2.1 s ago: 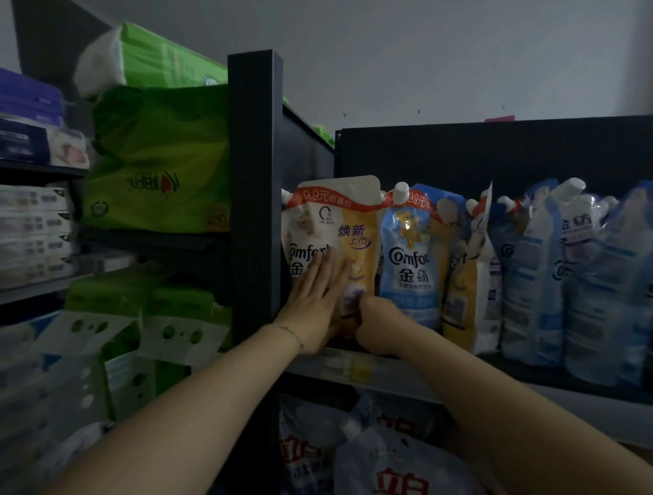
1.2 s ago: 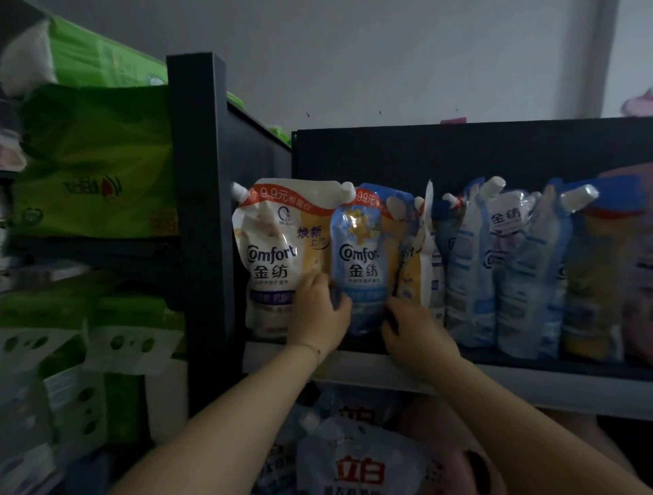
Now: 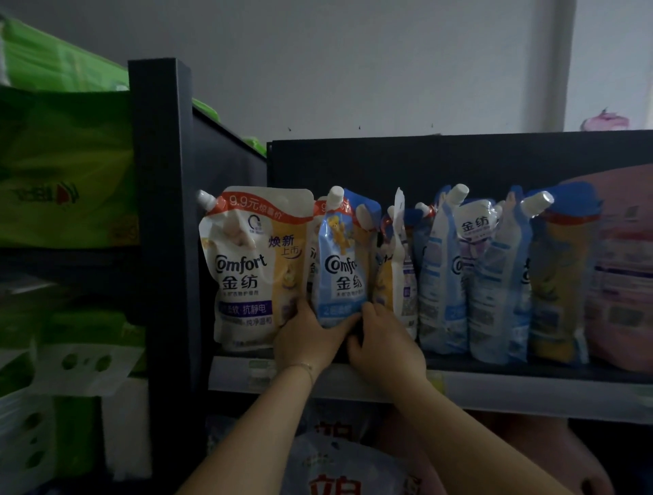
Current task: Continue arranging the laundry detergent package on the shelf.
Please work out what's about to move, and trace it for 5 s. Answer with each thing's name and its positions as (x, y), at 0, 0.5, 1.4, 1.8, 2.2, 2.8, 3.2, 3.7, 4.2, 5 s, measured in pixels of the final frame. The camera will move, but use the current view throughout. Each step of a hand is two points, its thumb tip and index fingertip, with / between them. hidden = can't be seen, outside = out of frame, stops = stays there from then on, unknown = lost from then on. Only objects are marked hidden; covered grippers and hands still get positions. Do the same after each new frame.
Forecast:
blue Comfort pouch: (345, 263) (345, 260) (461, 254) (464, 262) (472, 260) (477, 263) (478, 265) (479, 263) (476, 265) (481, 269)
white and yellow Comfort pouch: (396, 270) (396, 270) (396, 270) (391, 261) (396, 267) (396, 272) (380, 267) (385, 282) (386, 275) (372, 277)
left hand: (361, 312)/(320, 302) (346, 296)/(324, 290) (450, 306)/(429, 280) (453, 312)/(419, 315) (408, 296)/(369, 274) (399, 318)/(365, 283) (382, 310)/(358, 272) (426, 292)/(392, 263) (410, 279)/(341, 280) (406, 333)/(397, 263)
right hand: (349, 325)/(356, 317) (349, 318)/(359, 311) (437, 326)/(453, 252) (437, 351)/(434, 274) (425, 335)/(434, 257) (423, 334)/(434, 260) (421, 339)/(434, 261) (424, 341)/(432, 263) (425, 335)/(429, 261) (429, 314)/(435, 264)

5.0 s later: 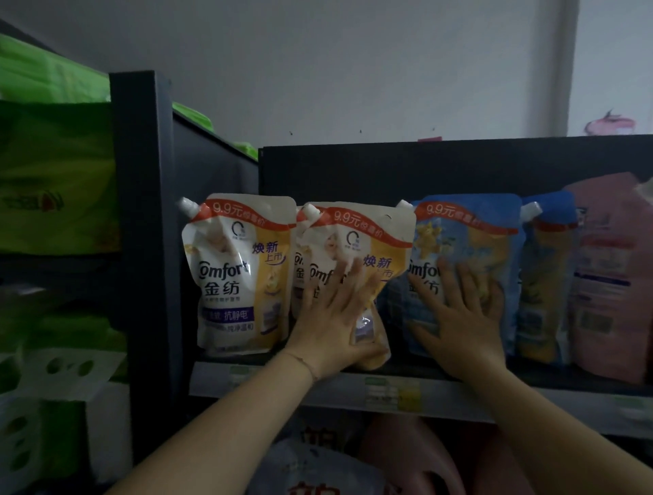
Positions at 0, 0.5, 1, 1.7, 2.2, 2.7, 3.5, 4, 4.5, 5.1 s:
blue Comfort pouch: (464, 276) (457, 273) (457, 273) (456, 273) (459, 271) (460, 275) (468, 274) (490, 268) (482, 271) (456, 277)
white and yellow Comfort pouch: (353, 284) (342, 275) (339, 271) (340, 271) (327, 269) stops
blue Comfort pouch: (547, 278) (547, 278) (547, 278) (547, 278) (547, 278) (547, 278) (547, 278) (547, 278) (537, 272) (600, 242)
left hand: (385, 341)/(375, 270) (371, 340)/(379, 274) (372, 331)/(384, 274) (379, 324)/(385, 294) (356, 326)/(373, 292) (298, 327)/(251, 257) (302, 317)/(279, 277) (491, 336)/(466, 276) (498, 348)/(458, 284) (477, 305)/(445, 280)
right hand: (411, 320)/(418, 270) (412, 319)/(417, 270) (411, 317)/(418, 269) (411, 318)/(419, 270) (410, 317)/(417, 268) (410, 318)/(417, 269) (410, 317)/(417, 266) (500, 311)/(499, 292) (559, 309)/(549, 319) (622, 282)/(620, 319)

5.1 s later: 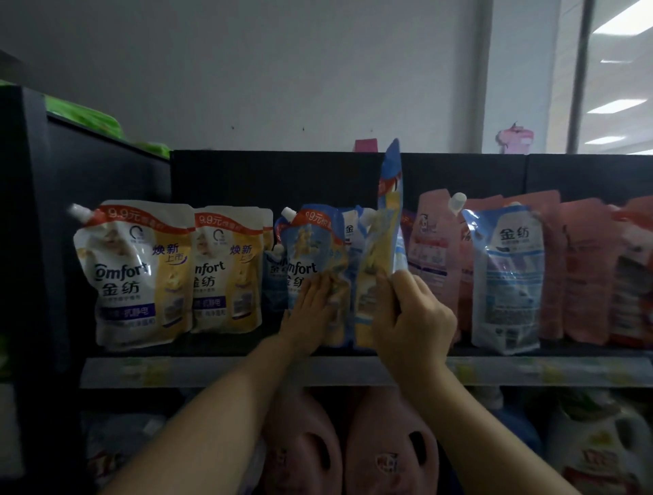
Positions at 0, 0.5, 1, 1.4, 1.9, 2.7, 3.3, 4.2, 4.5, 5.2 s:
blue Comfort pouch: (314, 274) (332, 249) (332, 249) (325, 269) (375, 268) (371, 267) stops
blue Comfort pouch: hidden hidden hidden hidden (318, 266) (317, 264) (318, 265) (281, 272) (289, 270) (306, 266)
blue Comfort pouch: (384, 247) (281, 254) (226, 273) (221, 278) (208, 279) (200, 282) stops
left hand: (340, 295)/(325, 274) (236, 263)/(275, 271) (168, 277)/(190, 278) (148, 283)/(175, 291) (139, 285)/(155, 301) (143, 290)/(161, 308) stops
right hand: (387, 276)/(392, 302) (312, 277)/(320, 308) (273, 295)/(276, 320) (297, 323)/(290, 301) (352, 320)/(339, 294) (328, 289)/(330, 295) (316, 296)/(347, 278) (271, 310)/(312, 268) (281, 305)/(316, 253) (283, 274)/(340, 264)

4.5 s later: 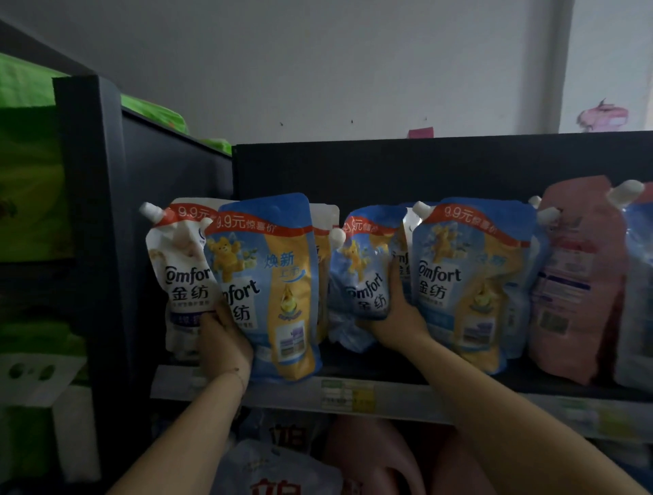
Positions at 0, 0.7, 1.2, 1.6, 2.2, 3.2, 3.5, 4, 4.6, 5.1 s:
blue Comfort pouch: (365, 276) (381, 271) (376, 271) (369, 266) (368, 264) (360, 264) (360, 264) hidden hidden hidden
blue Comfort pouch: (263, 288) (264, 288) (263, 287) (263, 289) (261, 287) (267, 286) (317, 271) (369, 280) (377, 271) (374, 267)
left hand: (213, 299)/(225, 317) (215, 297)/(228, 318) (215, 299)/(229, 317) (215, 301)/(229, 318) (219, 307)/(226, 319) (218, 296)/(231, 314) (260, 286)/(270, 297) (347, 297)/(333, 286) (358, 329)/(370, 266) (356, 333)/(368, 255)
right hand: (356, 316)/(397, 256) (357, 279)/(420, 269) (369, 326)/(360, 238) (366, 312)/(357, 237) (335, 326)/(321, 264) (297, 271)/(290, 271) (304, 288)/(344, 247) (374, 296)/(407, 237) (361, 337)/(378, 270) (355, 329)/(373, 263)

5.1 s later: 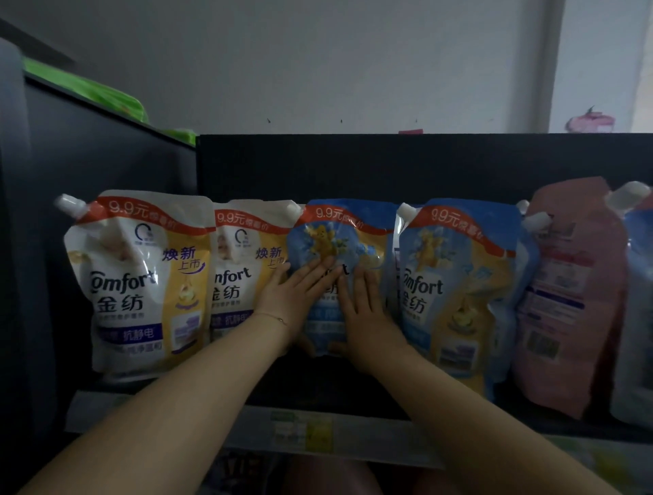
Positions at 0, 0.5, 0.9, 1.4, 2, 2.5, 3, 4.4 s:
blue Comfort pouch: (459, 294) (450, 292) (456, 299) (446, 292) (320, 252) (340, 290) (337, 291) (311, 286)
blue Comfort pouch: (522, 286) (522, 286) (522, 286) (522, 286) (522, 286) (522, 286) (501, 291) (414, 282)
blue Comfort pouch: (342, 276) (349, 287) (435, 261) stops
left hand: (322, 350)/(338, 261) (338, 333)/(352, 288) (372, 376)/(376, 336) (367, 389)/(352, 345) (358, 346)/(286, 273) (369, 360)/(267, 277) (369, 358)/(361, 296) (387, 385)/(377, 355)
right hand: (321, 345)/(344, 271) (382, 337)/(398, 356) (452, 334)/(501, 331) (463, 335)/(485, 331) (361, 297)/(376, 287) (361, 319)/(378, 306) (472, 331)/(514, 302) (354, 286)/(355, 313)

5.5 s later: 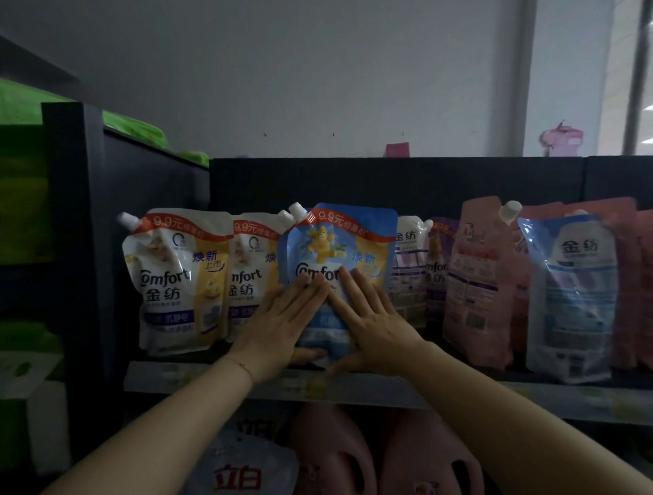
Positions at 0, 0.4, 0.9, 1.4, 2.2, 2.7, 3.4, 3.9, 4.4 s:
blue Comfort pouch: (337, 284) (335, 279) (331, 277) (324, 286) stops
white and yellow Comfort pouch: (410, 270) (410, 270) (410, 270) (410, 270) (419, 267) (412, 267) (426, 278) (411, 277) (419, 273)
left hand: (328, 348)/(322, 280) (321, 348)/(322, 280) (316, 340)/(319, 278) (302, 330)/(309, 293) (410, 335)/(405, 330) (412, 336)/(402, 327) (413, 336)/(401, 316) (413, 335)/(401, 308) (414, 337)/(402, 318)
right hand: (326, 369)/(327, 281) (323, 361)/(324, 278) (315, 344)/(323, 281) (320, 332)/(311, 291) (407, 297)/(405, 293) (391, 282)/(392, 278) (399, 290)/(420, 275) (413, 282)/(417, 280) (385, 290)/(414, 264)

